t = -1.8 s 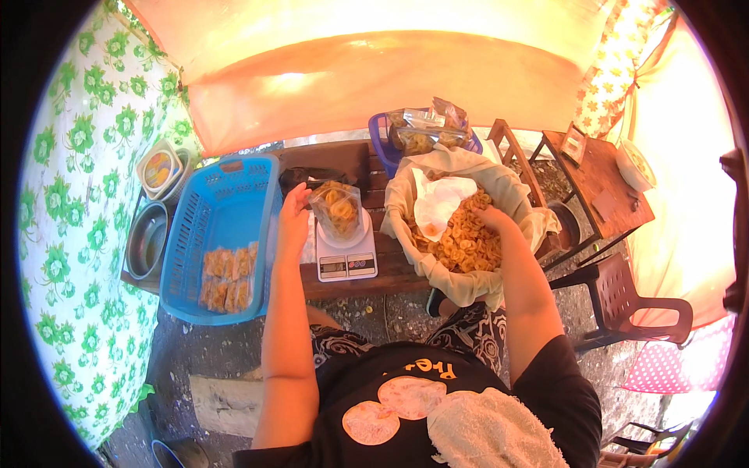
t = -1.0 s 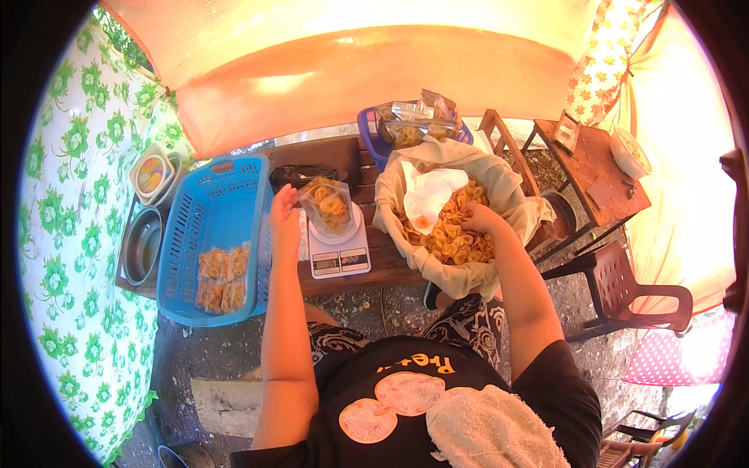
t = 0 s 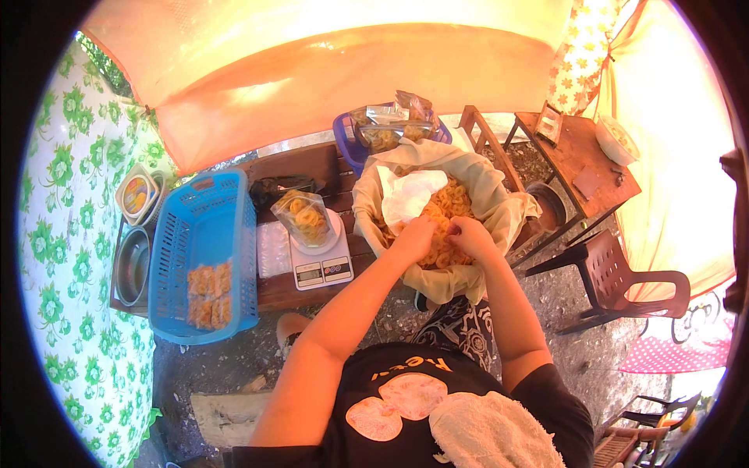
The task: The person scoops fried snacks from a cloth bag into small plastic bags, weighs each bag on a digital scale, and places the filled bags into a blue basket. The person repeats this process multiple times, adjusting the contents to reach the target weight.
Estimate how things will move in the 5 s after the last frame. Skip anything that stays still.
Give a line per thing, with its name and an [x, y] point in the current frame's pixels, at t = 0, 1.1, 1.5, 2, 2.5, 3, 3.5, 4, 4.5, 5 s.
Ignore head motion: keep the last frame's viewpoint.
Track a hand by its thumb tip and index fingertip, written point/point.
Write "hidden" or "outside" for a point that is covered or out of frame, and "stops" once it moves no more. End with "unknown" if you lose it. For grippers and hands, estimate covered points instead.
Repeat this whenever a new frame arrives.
banana chip: hidden [443, 196] [329, 172] hidden hidden hidden hidden hidden hidden hidden
banana chip: hidden hidden hidden hidden hidden hidden [451, 211] [425, 212] [319, 189] [286, 182]
left hand: [428, 237]/[435, 228] [428, 214]/[429, 207] [311, 197]/[311, 190] [289, 199]/[291, 190] [257, 216]/[255, 203] [251, 229]/[251, 217] [294, 227]/[295, 214] [418, 206]/[420, 206] [313, 193]/[315, 183] [277, 187]/[275, 182]
right hand: [447, 240]/[451, 232] [443, 197]/[442, 194] [338, 173]/[335, 168] [340, 176]/[335, 173] [433, 215]/[455, 214] [450, 217]/[448, 208] [453, 204]/[445, 204] [438, 212]/[429, 206] [353, 175]/[351, 167] [290, 180]/[289, 174]

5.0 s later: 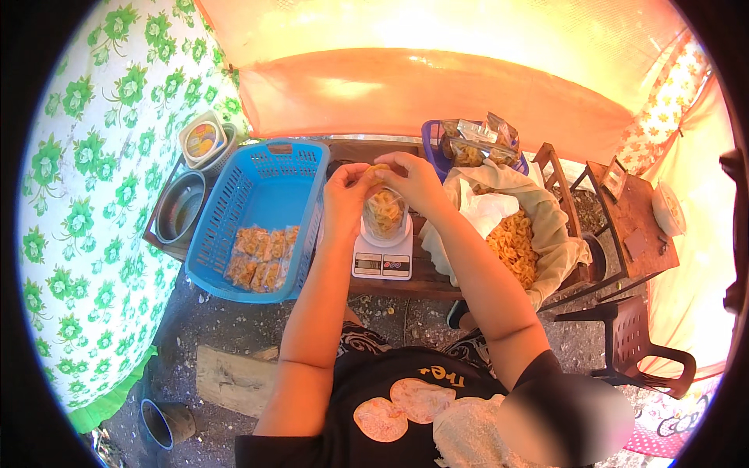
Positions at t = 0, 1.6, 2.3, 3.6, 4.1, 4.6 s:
left hand: [369, 172]/[366, 167] [371, 214]/[377, 203] [471, 235]/[471, 218] [371, 178]/[371, 169] [341, 168]/[344, 161] [346, 197]/[348, 186]
right hand: [384, 169]/[382, 163] [511, 246]/[508, 239] [511, 226]/[507, 220] [411, 175]/[408, 168] [518, 224]/[517, 225] [433, 198]/[427, 191]

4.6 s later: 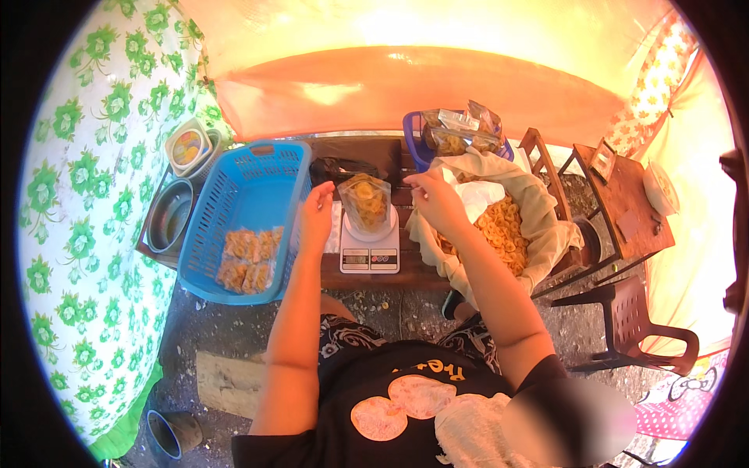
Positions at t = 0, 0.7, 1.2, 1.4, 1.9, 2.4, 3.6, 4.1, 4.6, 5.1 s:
clear pouch of banana chips: [367, 204] [367, 202] [368, 198] [368, 198] [366, 207] [373, 201] [405, 169] stops
white paper towel: [477, 197] [477, 197] [477, 197] [477, 197] [477, 197] [477, 197] [477, 197] [477, 197] [472, 197] [517, 195]
left hand: [330, 195]/[331, 184] [343, 199]/[342, 184] [348, 196]/[351, 195] [346, 196]/[350, 191] [364, 213]/[357, 189] [383, 221]/[378, 199] [412, 183]/[405, 160] [408, 179]/[403, 156] [409, 203]/[406, 189] [461, 243]/[456, 235]
right hand: [414, 190]/[408, 183] [380, 168]/[383, 164] [396, 196]/[398, 183] [388, 187]/[389, 187] [386, 197]/[390, 197] [391, 194]/[394, 195] [424, 163]/[423, 148] [471, 175]/[470, 165] [470, 205]/[477, 194] [515, 203]/[514, 196]

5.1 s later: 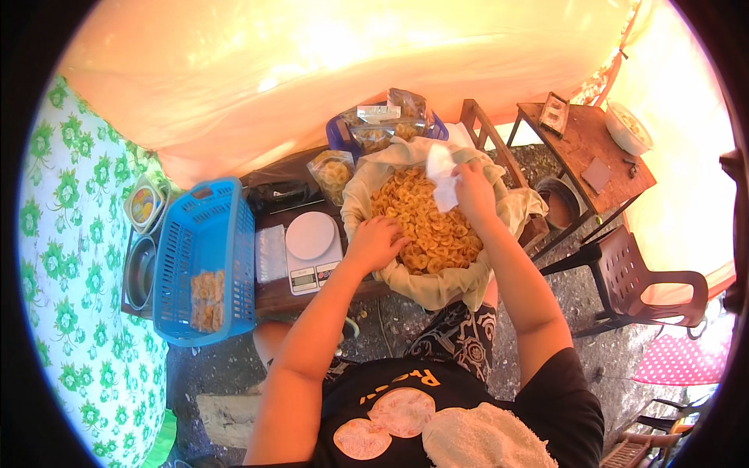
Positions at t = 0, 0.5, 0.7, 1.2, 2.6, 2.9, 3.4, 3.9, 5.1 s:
white paper towel: [442, 178] [436, 168] [407, 194] [436, 202] [449, 190] stops
empty silver foil pouch: hidden hidden hidden hidden hidden hidden [300, 193] [251, 178] [350, 212]
left hand: [404, 241]/[399, 233] [408, 249]/[400, 228] [411, 251]/[399, 219] [409, 267]/[399, 231] [297, 195]/[295, 190] [296, 196]/[296, 195] [297, 194]/[293, 194] [238, 196]/[239, 201] [367, 224]/[377, 226]
right hand: [456, 184]/[454, 177] [442, 192]/[431, 177] [426, 219]/[408, 211] [450, 233]/[440, 221] [427, 227]/[418, 212] [417, 217]/[408, 202] [363, 229]/[354, 216] [312, 247]/[313, 231] [377, 244]/[371, 216]

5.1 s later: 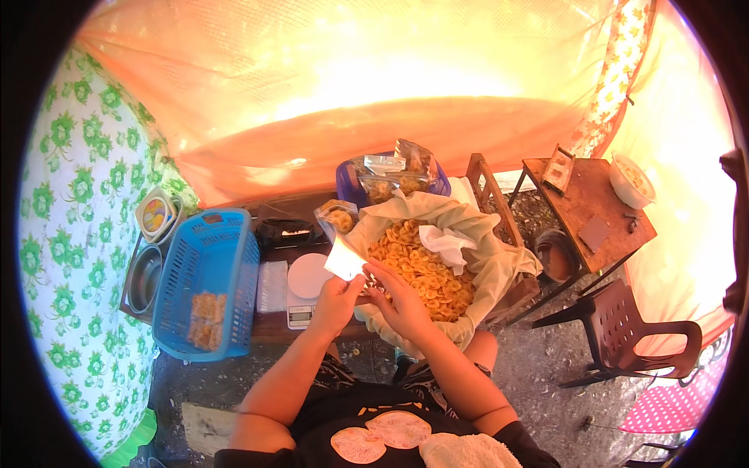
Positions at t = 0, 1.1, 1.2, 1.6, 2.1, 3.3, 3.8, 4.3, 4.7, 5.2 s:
empty silver foil pouch: [348, 261] [291, 280] [296, 275] [310, 287] [321, 284] [314, 271] [330, 249] [389, 252] [440, 237] [405, 264]
left hand: [363, 274]/[372, 277] [324, 290]/[329, 293] [325, 289]/[329, 292] [335, 294]/[342, 290] [342, 295]/[348, 298] [353, 269]/[354, 274] [360, 258]/[357, 266] [425, 287]/[420, 281] [389, 232]/[387, 234] [374, 267]/[372, 278]
right hand: [370, 294]/[367, 267] [331, 315]/[325, 283] [332, 310]/[325, 281] [346, 303]/[336, 282] [351, 307]/[342, 289] [361, 269]/[356, 266] [375, 267]/[372, 254] [425, 267]/[417, 258] [484, 238]/[474, 238] [431, 259]/[439, 245]

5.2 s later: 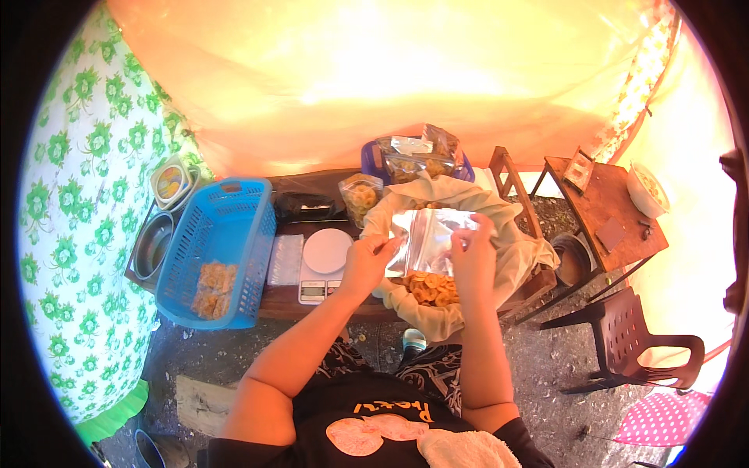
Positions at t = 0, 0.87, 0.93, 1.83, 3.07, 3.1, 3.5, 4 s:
empty silver foil pouch: [428, 241] [388, 257] [382, 256] [380, 265] [343, 253] [342, 253] [349, 252] [348, 249]
left hand: [397, 242]/[393, 254] [370, 261]/[363, 258] [355, 257]/[350, 252] [343, 261]/[346, 266] [373, 279]/[370, 222] [375, 275]/[371, 219] [387, 274]/[383, 219] [384, 272]/[380, 218]
right hand: [455, 238]/[464, 225] [402, 261]/[399, 249] [401, 259]/[401, 243] [412, 259]/[415, 258] [451, 265]/[453, 260] [452, 264]/[455, 259] [459, 246]/[455, 242] [466, 248]/[461, 249]

